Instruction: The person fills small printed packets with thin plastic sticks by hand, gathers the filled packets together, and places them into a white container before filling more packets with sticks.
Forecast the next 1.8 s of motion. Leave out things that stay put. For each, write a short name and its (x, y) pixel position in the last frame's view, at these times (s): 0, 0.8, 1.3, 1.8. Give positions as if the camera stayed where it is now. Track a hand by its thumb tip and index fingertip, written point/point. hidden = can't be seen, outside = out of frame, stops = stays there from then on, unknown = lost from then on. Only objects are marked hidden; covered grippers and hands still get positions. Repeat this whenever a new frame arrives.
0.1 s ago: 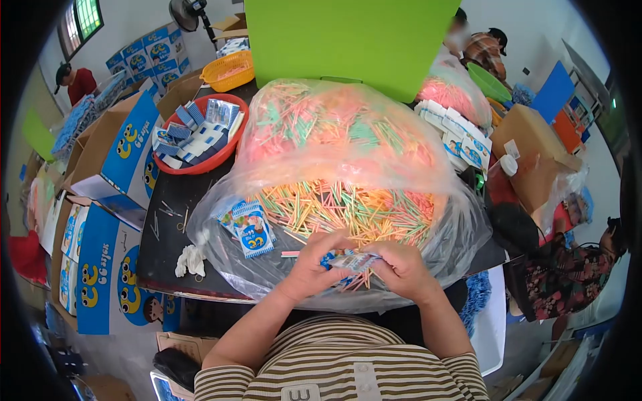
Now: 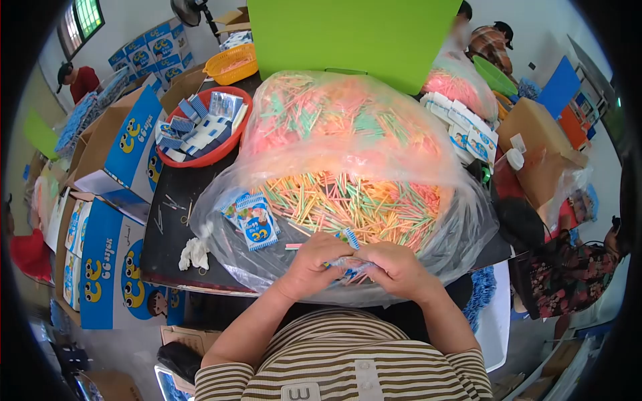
right hand: (364, 265)/(359, 255) (436, 207)/(435, 206) (434, 229)/(434, 229) (438, 212)/(437, 208)

